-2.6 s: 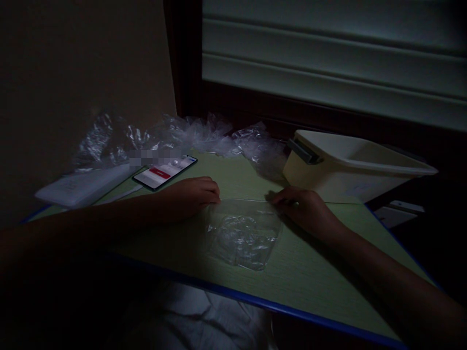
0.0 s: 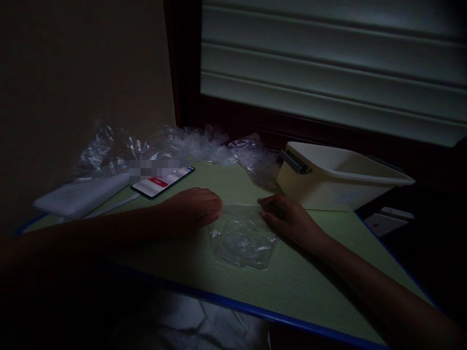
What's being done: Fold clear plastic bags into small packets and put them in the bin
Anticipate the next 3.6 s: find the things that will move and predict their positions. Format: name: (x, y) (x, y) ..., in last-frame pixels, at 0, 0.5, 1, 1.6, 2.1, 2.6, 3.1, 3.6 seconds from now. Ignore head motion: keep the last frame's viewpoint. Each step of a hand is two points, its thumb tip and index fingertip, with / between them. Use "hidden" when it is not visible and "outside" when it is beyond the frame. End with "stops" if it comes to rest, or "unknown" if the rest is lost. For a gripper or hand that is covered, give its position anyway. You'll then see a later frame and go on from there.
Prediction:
left hand: (218, 214)/(219, 216) (217, 215)/(219, 204) (214, 213)/(222, 206) (219, 209)/(218, 204) (221, 206)/(219, 201) (215, 213)/(218, 207) (213, 212)/(218, 207) (211, 210)/(216, 215)
right hand: (263, 212)/(261, 206) (264, 212)/(261, 204) (264, 218)/(269, 214) (265, 210)/(265, 201) (264, 216)/(264, 208) (262, 218)/(264, 209) (265, 222)/(262, 216) (272, 221)/(267, 223)

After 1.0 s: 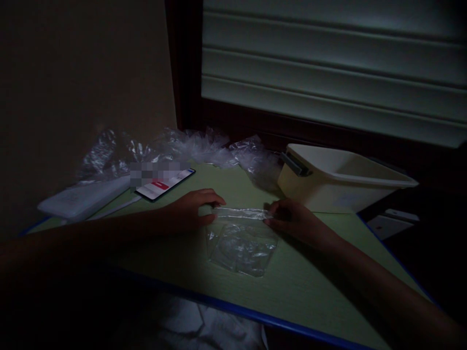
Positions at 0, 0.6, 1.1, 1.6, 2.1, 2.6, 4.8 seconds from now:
left hand: (215, 215)/(223, 208) (220, 211)/(219, 206) (222, 209)/(219, 203) (215, 215)/(218, 209) (214, 214)/(218, 209) (212, 213)/(216, 217) (209, 243)/(215, 234)
right hand: (265, 221)/(270, 217) (266, 213)/(266, 204) (265, 218)/(265, 210) (263, 221)/(264, 211) (266, 225)/(262, 219) (273, 224)/(268, 226) (273, 227)/(257, 216)

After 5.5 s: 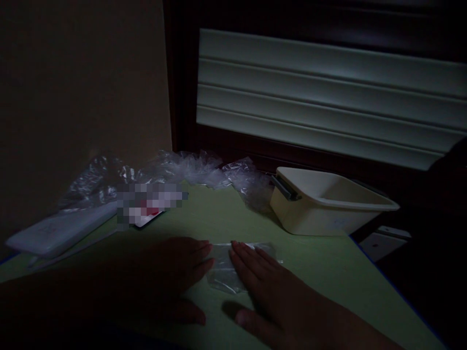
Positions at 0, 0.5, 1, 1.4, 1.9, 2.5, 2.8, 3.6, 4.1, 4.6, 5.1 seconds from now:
clear plastic bag: (237, 266) (238, 267) (238, 267) (234, 266) (229, 264) (228, 260) (228, 260) (230, 261) (231, 262) (231, 266) (221, 267)
right hand: (232, 323)/(231, 258) (259, 295)/(260, 250) (255, 265)/(255, 244) (255, 269)/(264, 258) (252, 263)/(259, 264) (250, 264)/(250, 253) (250, 265)/(245, 256) (259, 264)/(247, 264) (260, 264)/(247, 262) (259, 276)/(243, 258) (225, 334)/(220, 262)

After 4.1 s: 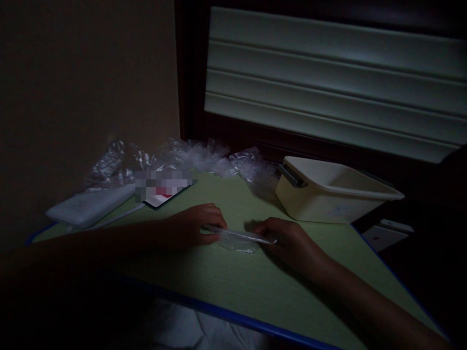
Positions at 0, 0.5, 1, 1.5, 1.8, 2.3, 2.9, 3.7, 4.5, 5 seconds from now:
clear plastic bag: (239, 238) (238, 241) (230, 241) (233, 245) (243, 237) (249, 232) (255, 232) (246, 232) (248, 230) (243, 224)
left hand: (219, 235)/(224, 234) (219, 237)/(220, 244) (218, 239)/(220, 245) (211, 254)/(221, 255) (210, 283)/(233, 242) (221, 292)/(239, 243) (224, 296)/(237, 245) (221, 297)/(233, 245) (221, 297)/(233, 246) (222, 292)/(229, 247)
right hand: (264, 241)/(253, 239) (265, 249)/(250, 235) (235, 290)/(229, 237) (238, 298)/(237, 242) (251, 273)/(250, 233) (236, 278)/(237, 226) (227, 277)/(232, 231) (242, 261)/(250, 227) (257, 239)/(268, 217) (252, 245)/(241, 234)

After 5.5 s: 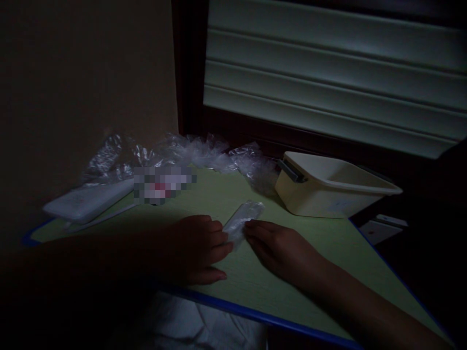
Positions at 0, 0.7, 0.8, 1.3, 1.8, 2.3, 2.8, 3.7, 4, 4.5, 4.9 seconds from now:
left hand: (223, 277)/(225, 255) (217, 231)/(229, 236) (215, 231)/(228, 237) (217, 231)/(226, 237) (219, 233)/(229, 237) (227, 236)/(226, 241) (225, 233)/(227, 239) (226, 228)/(225, 229) (226, 227)/(225, 228) (225, 226)/(229, 222) (226, 225)/(231, 220)
right hand: (251, 240)/(241, 235) (255, 239)/(242, 241) (254, 239)/(240, 237) (248, 248)/(240, 244) (250, 243)/(241, 241) (249, 243)/(238, 241) (244, 241)/(243, 247) (244, 236)/(240, 243) (244, 237)/(238, 233) (241, 253)/(228, 242) (237, 253)/(227, 246)

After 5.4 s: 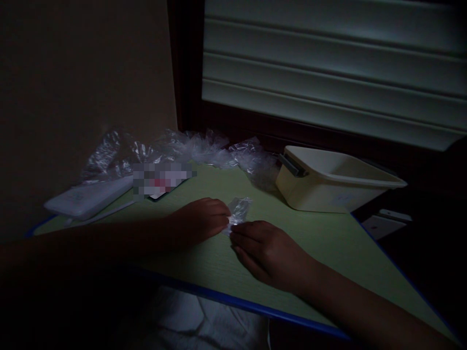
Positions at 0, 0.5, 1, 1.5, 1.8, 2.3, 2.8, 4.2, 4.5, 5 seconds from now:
clear plastic bag: (238, 214) (235, 213) (236, 216) (238, 216) (236, 216) (238, 222) (232, 222) (236, 222) (236, 223) (237, 227)
left hand: (226, 225)/(226, 228) (227, 229)/(223, 230) (226, 233)/(228, 229) (225, 227)/(231, 227) (224, 225)/(228, 229) (226, 224)/(235, 219) (222, 223)/(230, 218) (223, 231)/(230, 227) (223, 223)/(229, 223) (230, 231)/(230, 227)
right hand: (236, 251)/(230, 248) (239, 245)/(229, 239) (243, 240)/(235, 238) (250, 228)/(241, 235) (242, 240)/(236, 225) (247, 229)/(237, 219) (239, 242)/(230, 237) (246, 231)/(239, 235) (239, 239)/(234, 228) (243, 234)/(235, 232)

